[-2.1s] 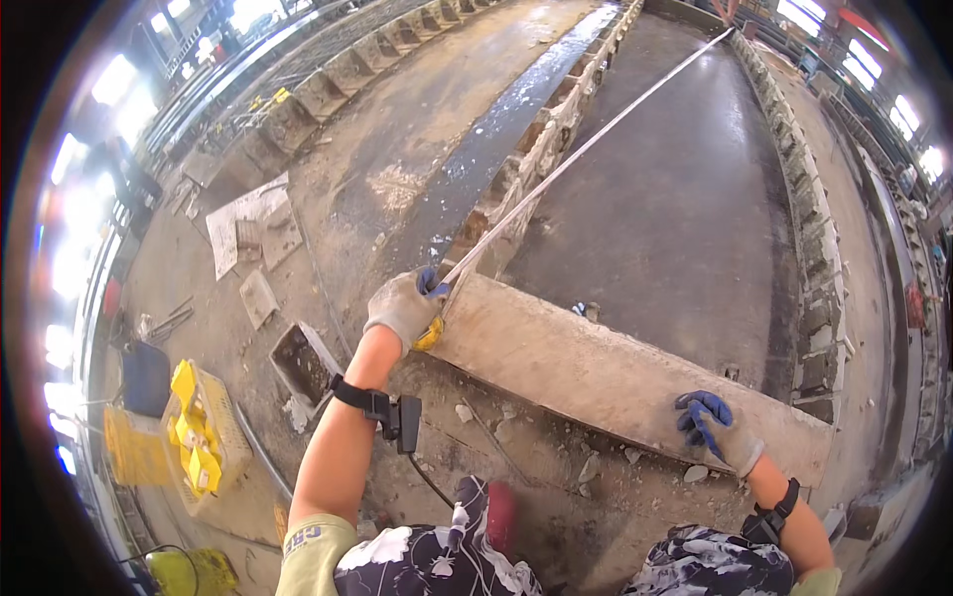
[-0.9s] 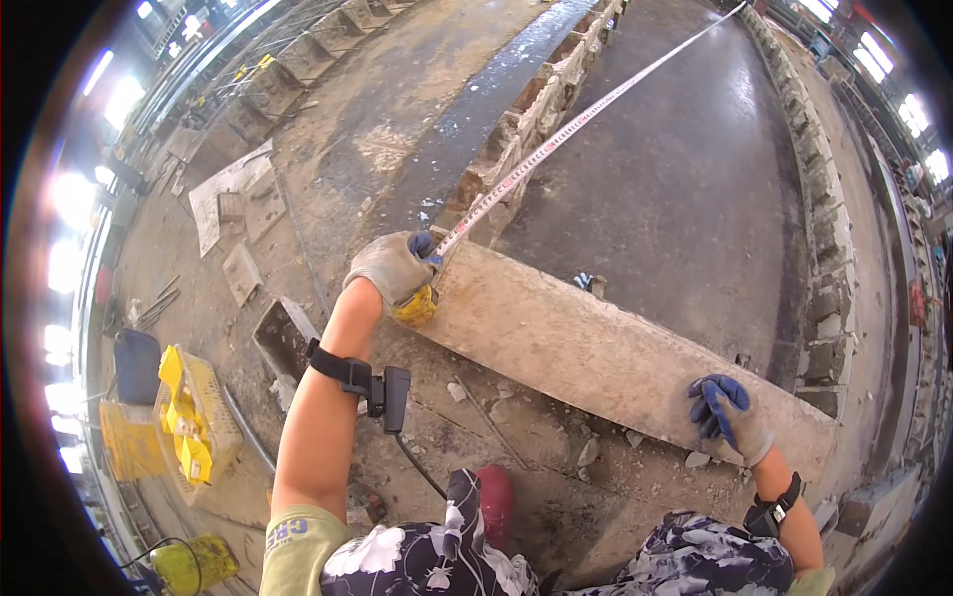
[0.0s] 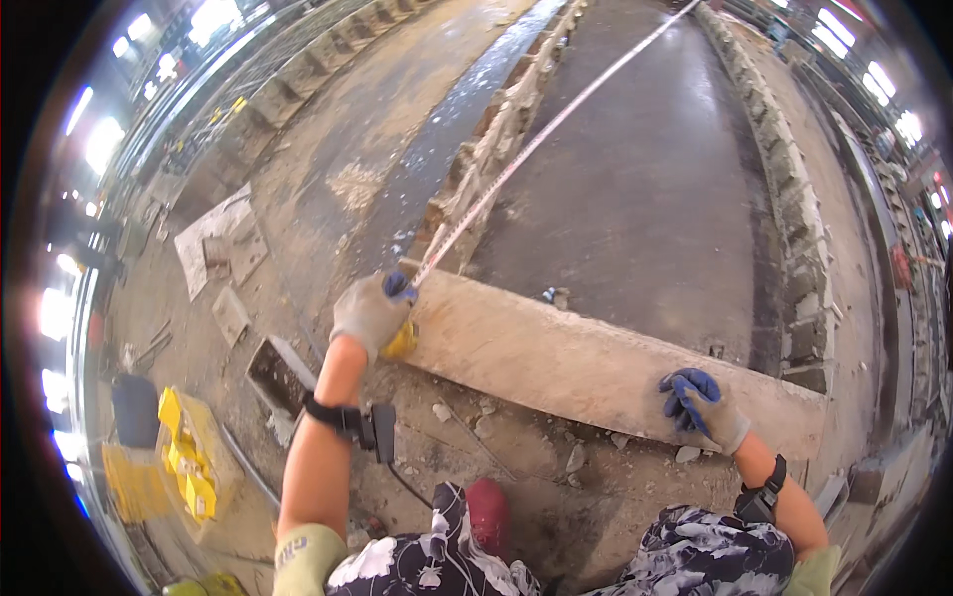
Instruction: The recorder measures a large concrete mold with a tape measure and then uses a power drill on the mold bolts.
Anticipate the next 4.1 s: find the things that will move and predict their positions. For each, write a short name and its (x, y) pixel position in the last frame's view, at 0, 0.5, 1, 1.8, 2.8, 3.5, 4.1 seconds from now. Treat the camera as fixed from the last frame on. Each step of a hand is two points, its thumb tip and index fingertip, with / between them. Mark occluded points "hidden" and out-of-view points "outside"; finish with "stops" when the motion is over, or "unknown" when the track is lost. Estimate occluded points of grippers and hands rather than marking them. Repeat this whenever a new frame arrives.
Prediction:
yellow tape measure: (399, 338) (672, 485) (791, 483) (807, 445) (811, 443) (807, 442) (814, 450)
left hand: (410, 293)/(399, 287) (679, 437)/(682, 423) (719, 429)/(749, 407) (691, 407)/(706, 387) stops
right hand: (681, 383)/(668, 387) (699, 449)/(667, 437) (805, 455)/(795, 457) (817, 420)/(814, 429) (821, 416)/(820, 427) (819, 419)/(819, 424) (824, 430)/(823, 435)

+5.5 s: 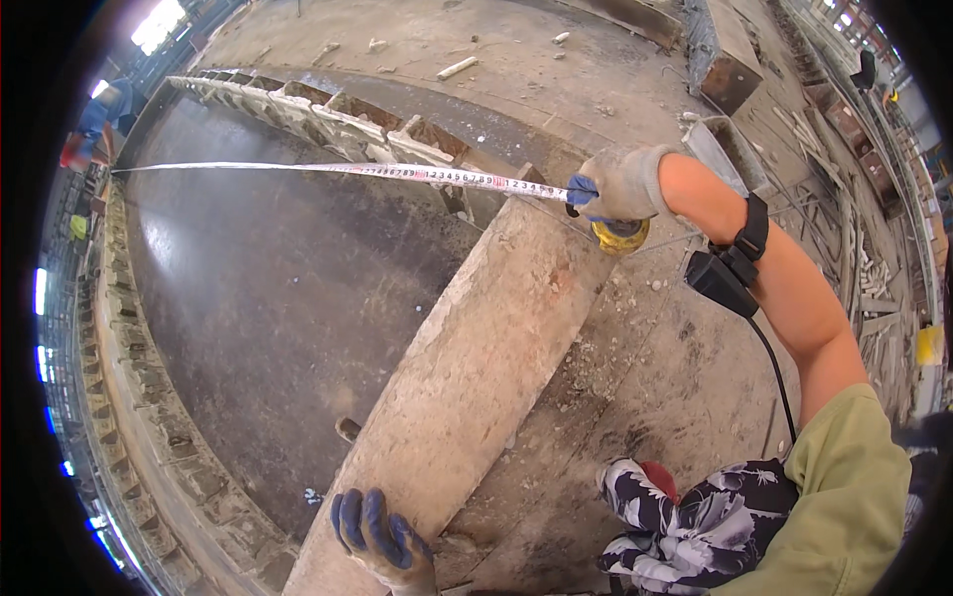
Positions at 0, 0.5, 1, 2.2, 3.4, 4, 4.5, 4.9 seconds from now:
yellow tape measure: (619, 232) (627, 241) (629, 241) (627, 239) (504, 391) (493, 386) stops
right hand: (586, 213)/(594, 205) (590, 219)/(611, 208) (591, 219)/(609, 207) (588, 217)/(609, 208) (462, 367)/(477, 347) (464, 380)/(487, 361) (464, 386)/(477, 354) (469, 379)/(477, 350)

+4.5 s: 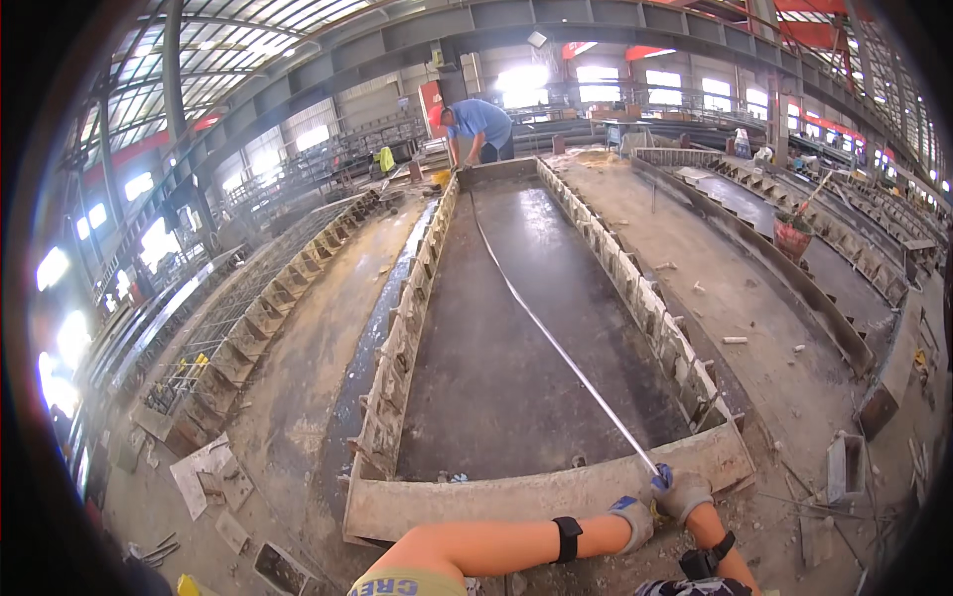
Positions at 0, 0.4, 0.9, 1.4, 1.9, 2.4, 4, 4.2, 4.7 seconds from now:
left hand: (641, 536)/(641, 531) (651, 528)/(650, 524) (662, 517)/(660, 516) (664, 505)/(664, 509) (660, 515)/(660, 508) (650, 529)/(655, 524) (648, 531)/(648, 528) stops

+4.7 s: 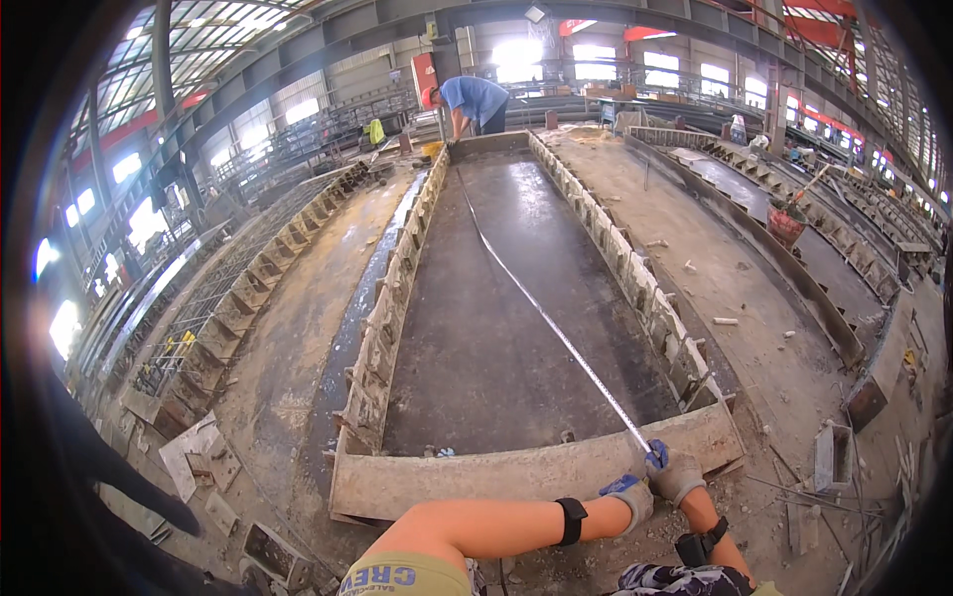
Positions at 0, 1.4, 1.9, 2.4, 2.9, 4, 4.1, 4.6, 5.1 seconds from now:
yellow tape measure: (654, 475) (650, 478) (649, 478) (650, 477) (655, 475) (663, 472) (658, 474) (636, 487) (648, 479)
right hand: (649, 459)/(654, 451) (648, 458)/(654, 450) (648, 460)/(654, 450) (647, 458)/(654, 451) (648, 463)/(656, 456) (656, 459)/(660, 449) (654, 460)/(656, 448) (646, 463)/(645, 457) (641, 467)/(654, 473)

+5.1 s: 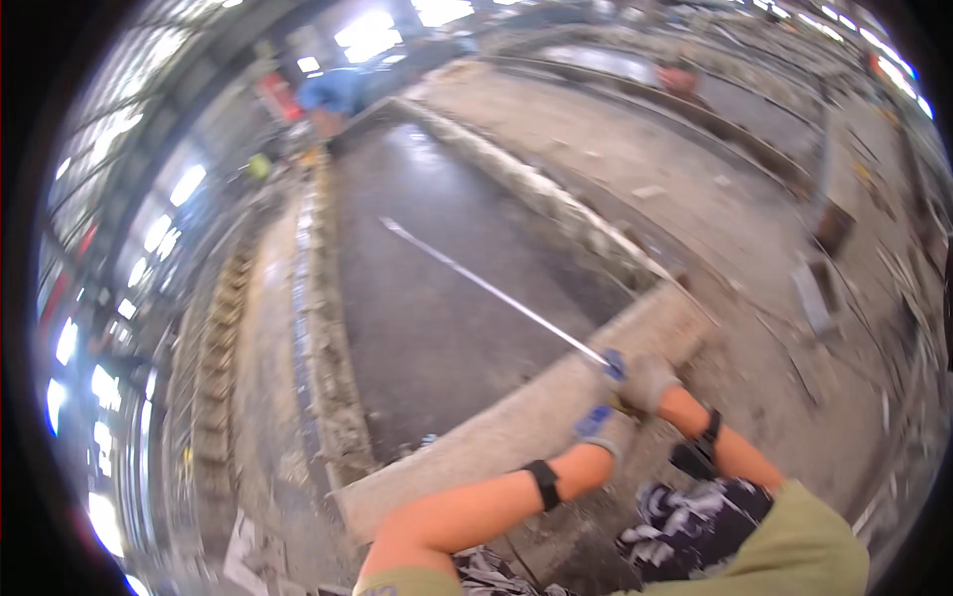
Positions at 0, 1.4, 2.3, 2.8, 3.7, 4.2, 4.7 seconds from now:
yellow tape measure: (624, 390) (636, 378) (634, 383) (598, 358) (685, 324) (727, 308) (729, 325)
left hand: (615, 445)/(612, 444) (634, 427)/(633, 425) (636, 436)/(636, 431) (634, 441)/(635, 435) (543, 449)/(549, 433) (565, 481)/(574, 451) (560, 479)/(562, 452)
right hand: (610, 382)/(628, 381) (620, 365)/(625, 357) (620, 368)/(621, 361) (580, 338)/(579, 339) (660, 306)/(662, 303) (706, 287)/(716, 299) (709, 303)/(715, 308)

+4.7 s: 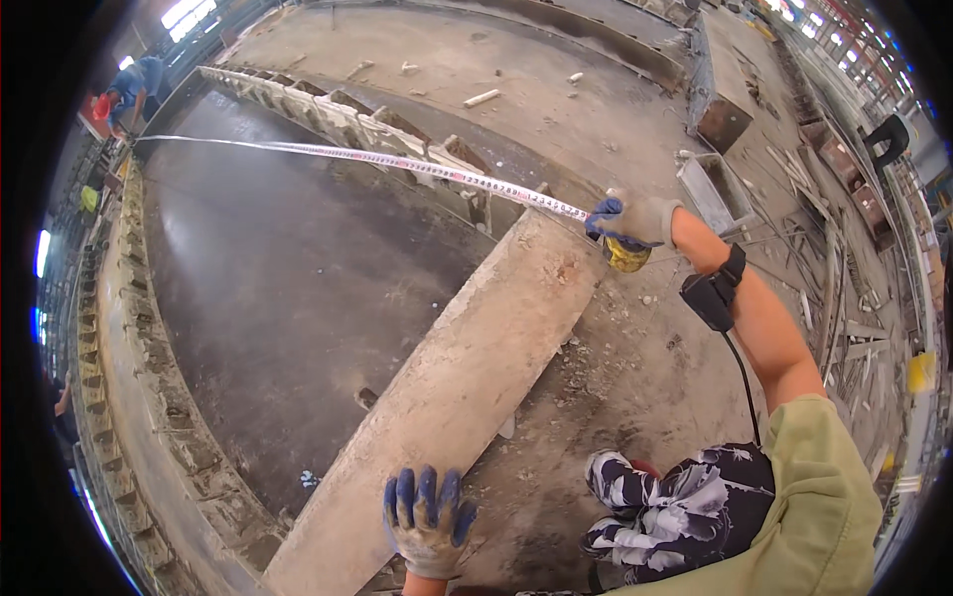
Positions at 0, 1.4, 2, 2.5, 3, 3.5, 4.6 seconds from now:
yellow tape measure: (625, 252) (628, 253) (642, 258) (643, 252) (630, 258) (665, 273) (639, 273)
right hand: (594, 227)/(602, 231) (591, 227)/(608, 224) (602, 232)/(620, 235) (611, 229)/(614, 231) (591, 228)/(597, 226) (633, 251)/(632, 242) (610, 242)/(616, 241)

